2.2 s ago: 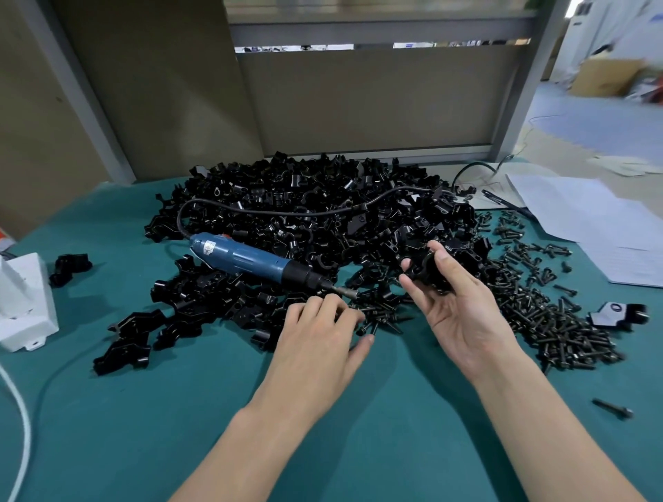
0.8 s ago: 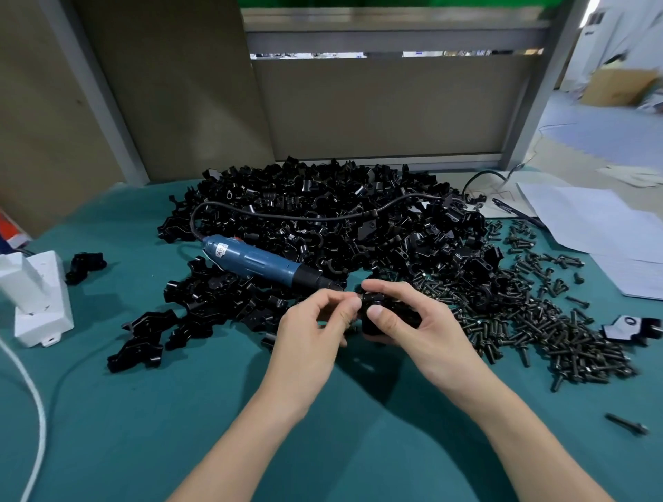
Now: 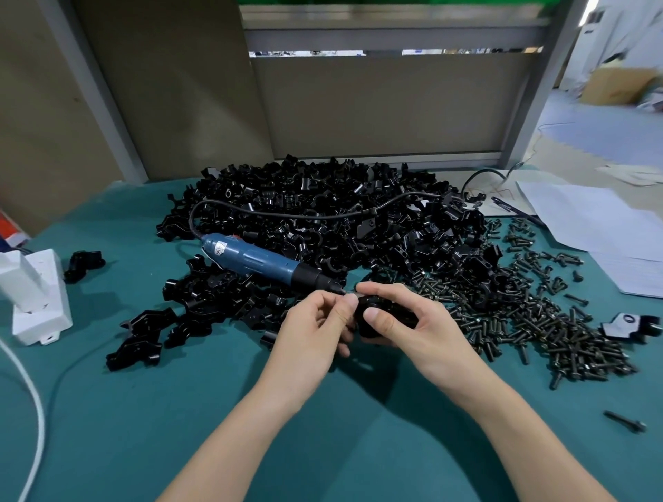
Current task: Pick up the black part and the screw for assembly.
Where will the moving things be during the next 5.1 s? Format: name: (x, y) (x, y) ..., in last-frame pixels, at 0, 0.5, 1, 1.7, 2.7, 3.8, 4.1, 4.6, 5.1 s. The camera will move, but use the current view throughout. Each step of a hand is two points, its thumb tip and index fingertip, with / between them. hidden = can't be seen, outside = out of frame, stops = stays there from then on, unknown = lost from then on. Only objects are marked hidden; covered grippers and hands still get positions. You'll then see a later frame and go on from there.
black clamp assembly: (383, 316) (383, 317) (383, 318) (383, 318) (423, 271) (432, 275) (391, 299) stops
left hand: (353, 297)/(356, 309) (350, 297)/(354, 320) (352, 303)/(352, 316) (347, 294)/(352, 317) (352, 301)/(358, 295) (382, 279)/(399, 273) (367, 311)/(374, 293) (373, 314)/(379, 306) (376, 315)/(376, 302)
right hand: (369, 310)/(356, 286) (365, 312)/(355, 288) (364, 314)/(354, 289) (364, 312)/(355, 288) (432, 268)/(418, 247) (442, 265)/(425, 251) (398, 283)/(383, 266) (391, 286)/(377, 269) (397, 283)/(380, 266)

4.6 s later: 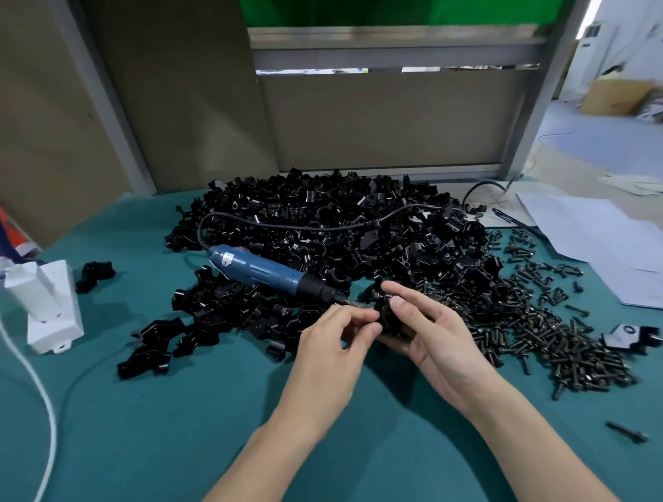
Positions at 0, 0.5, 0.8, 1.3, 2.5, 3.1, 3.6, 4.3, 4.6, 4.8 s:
left hand: (377, 324)/(382, 316) (380, 325)/(379, 312) (376, 320)/(377, 329) (373, 319)/(372, 329) (379, 331)/(376, 329) (384, 331)/(378, 324) (385, 329)/(378, 326) (389, 329)/(377, 326) (386, 333)/(379, 324) (381, 330)/(377, 332)

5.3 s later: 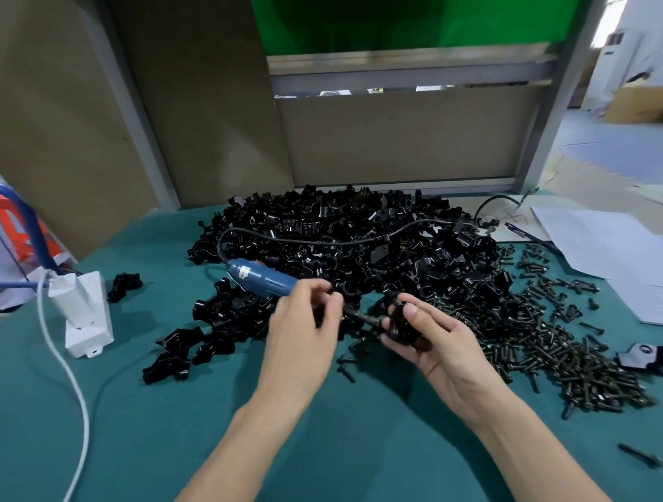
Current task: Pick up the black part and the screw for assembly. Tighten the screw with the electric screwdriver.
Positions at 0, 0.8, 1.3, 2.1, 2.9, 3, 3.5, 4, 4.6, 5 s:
blue electric screwdriver: (293, 289) (295, 248) (324, 247) (338, 253) (338, 254) (338, 254) (338, 253) (336, 256) (321, 271) (318, 268)
black clamp assembly: (406, 324) (430, 312) (432, 309) (440, 309) (442, 308) (442, 308) (442, 307) (444, 306) (440, 301) (432, 307)
left hand: (340, 295)/(335, 285) (295, 217)/(290, 231) (316, 211)/(311, 221) (345, 228)/(343, 236) (345, 237)/(338, 242) (346, 237)/(338, 242) (348, 238)/(338, 240) (344, 241)/(334, 242) (319, 252)/(313, 256) (316, 249)/(312, 253)
right hand: (406, 310)/(393, 300) (434, 294)/(414, 288) (434, 294)/(428, 283) (442, 294)/(436, 285) (443, 294)/(438, 285) (443, 294)/(438, 285) (442, 293)/(437, 284) (439, 291)/(437, 280) (418, 294)/(426, 278) (404, 305)/(413, 291)

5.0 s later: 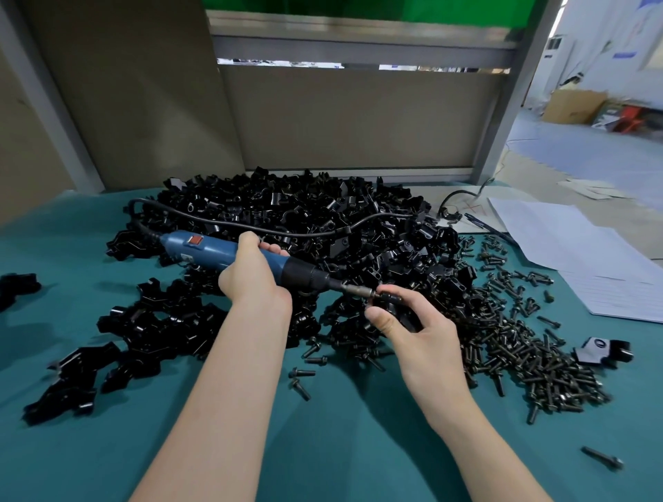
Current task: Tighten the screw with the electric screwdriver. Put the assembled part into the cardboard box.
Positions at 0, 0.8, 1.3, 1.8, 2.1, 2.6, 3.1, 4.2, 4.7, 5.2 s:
blue electric screwdriver: (264, 266) (267, 267) (270, 266) (272, 273) (272, 272) (259, 274) (238, 294) stops
black clamp assembly: (396, 309) (396, 310) (396, 312) (397, 311) (398, 311) (407, 309) (470, 369) hidden hidden hidden
left hand: (264, 242)/(258, 247) (268, 245)/(266, 250) (271, 245)/(268, 249) (272, 253)/(263, 257) (273, 255)/(265, 258) (244, 234)/(231, 244) (460, 346)/(478, 335) (453, 440)/(450, 388) (326, 372)/(308, 355) (309, 396)/(311, 351)
right hand: (365, 308)/(375, 292) (367, 307)/(377, 293) (367, 307)/(377, 292) (366, 308)/(380, 287) (366, 310)/(379, 290) (398, 295)/(392, 278) (478, 345)/(457, 319) (621, 475)/(591, 424) (357, 338)/(366, 297) (377, 333)/(385, 324)

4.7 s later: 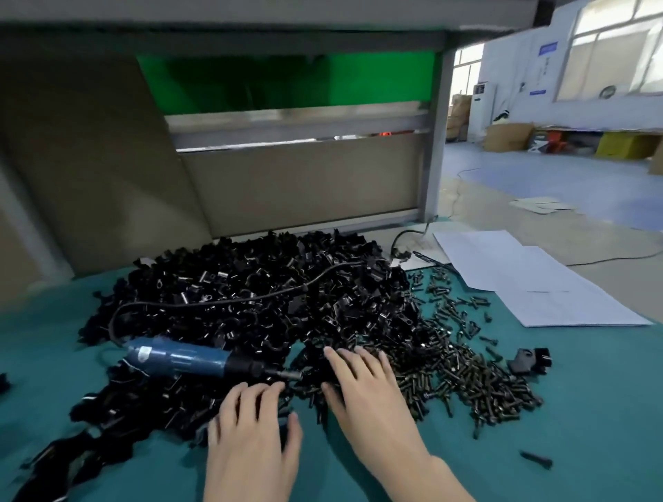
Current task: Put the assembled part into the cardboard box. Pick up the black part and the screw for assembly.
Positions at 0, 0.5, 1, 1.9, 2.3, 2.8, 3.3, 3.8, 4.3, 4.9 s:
black clamp bracket with tab: hidden (341, 361) (372, 337) (375, 336) (375, 337) (354, 341) (328, 370) (312, 378) (311, 383) (312, 384)
black curved clamp half: hidden hidden hidden hidden hidden (265, 342) (294, 372) (292, 379) (294, 383) (298, 385)
left hand: (292, 422)/(278, 409) (283, 449)/(280, 404) (274, 371)/(273, 345) (306, 314)/(310, 291) (313, 324)/(310, 301) (252, 345)/(269, 328) (282, 386)/(286, 356) (289, 382)/(297, 357) (288, 381)/(297, 359) (289, 382)/(293, 368)
right hand: (320, 384)/(325, 343) (335, 376)/(337, 367) (360, 341)/(361, 325) (360, 341)/(367, 320) (361, 339)/(363, 319) (359, 331)/(352, 328) (311, 378)/(331, 359) (301, 373)/(297, 350) stops

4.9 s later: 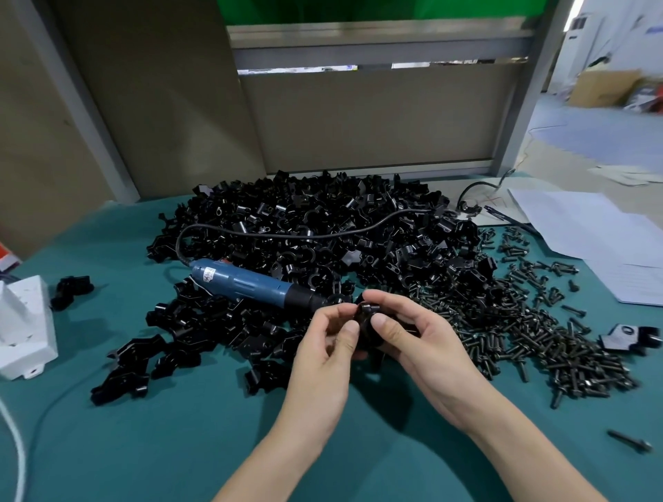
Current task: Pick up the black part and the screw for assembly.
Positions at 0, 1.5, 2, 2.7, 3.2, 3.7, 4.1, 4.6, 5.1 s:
black clamp bracket with tab: (380, 326) (384, 326) (384, 333) (387, 331) (386, 331) (381, 337) (382, 339) (386, 333) (383, 339)
black curved clamp half: (363, 325) (369, 327) (365, 334) (368, 333) (367, 333) (367, 339) (366, 343) (370, 337) (366, 342)
left hand: (353, 321)/(359, 307) (347, 311)/(356, 304) (351, 317)/(358, 316) (355, 325)/(358, 317) (352, 316)/(359, 329) (353, 321)/(357, 328) (357, 323)/(362, 328) (357, 322)/(366, 316) (358, 330)/(362, 333)
right hand: (372, 314)/(364, 291) (380, 320)/(375, 284) (368, 333)/(363, 294) (374, 335)/(367, 295) (368, 333)/(365, 294) (376, 325)/(362, 300) (371, 327)/(358, 305) (372, 327)/(362, 305) (368, 335)/(356, 310)

